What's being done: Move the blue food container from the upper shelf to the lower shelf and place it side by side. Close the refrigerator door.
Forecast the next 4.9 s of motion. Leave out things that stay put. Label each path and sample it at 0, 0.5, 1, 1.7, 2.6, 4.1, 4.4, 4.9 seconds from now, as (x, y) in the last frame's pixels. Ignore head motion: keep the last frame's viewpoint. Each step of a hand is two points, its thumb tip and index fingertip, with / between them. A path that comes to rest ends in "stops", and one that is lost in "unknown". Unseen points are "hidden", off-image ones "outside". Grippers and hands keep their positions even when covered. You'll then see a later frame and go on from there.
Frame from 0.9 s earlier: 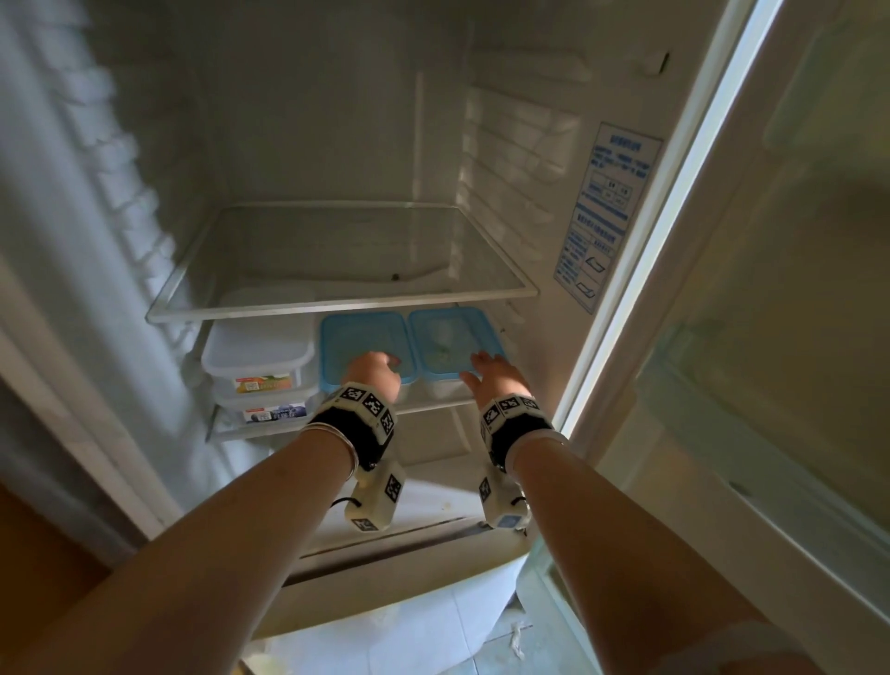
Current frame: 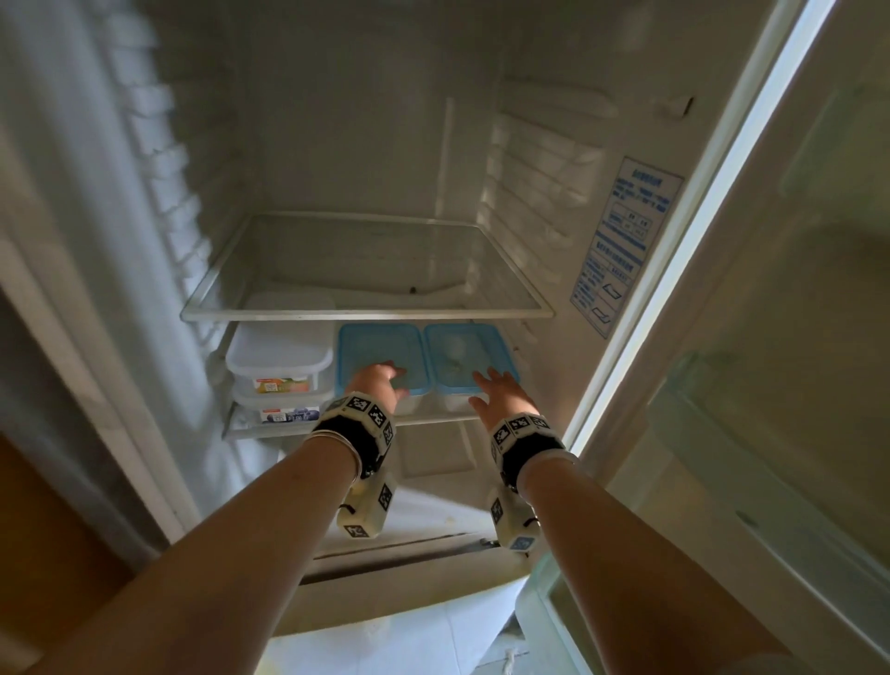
refrigerator door: (779, 390) (779, 390) (779, 390) (779, 390) (795, 403) (541, 329) (471, 289) (430, 273)
left hand: (407, 390)/(397, 369) (406, 386)/(394, 365) (366, 446)/(364, 425) outside/(352, 639) outside unknown
right hand: (473, 396)/(477, 368) (474, 400)/(477, 368) (459, 459)/(468, 430) outside/(517, 668) unknown

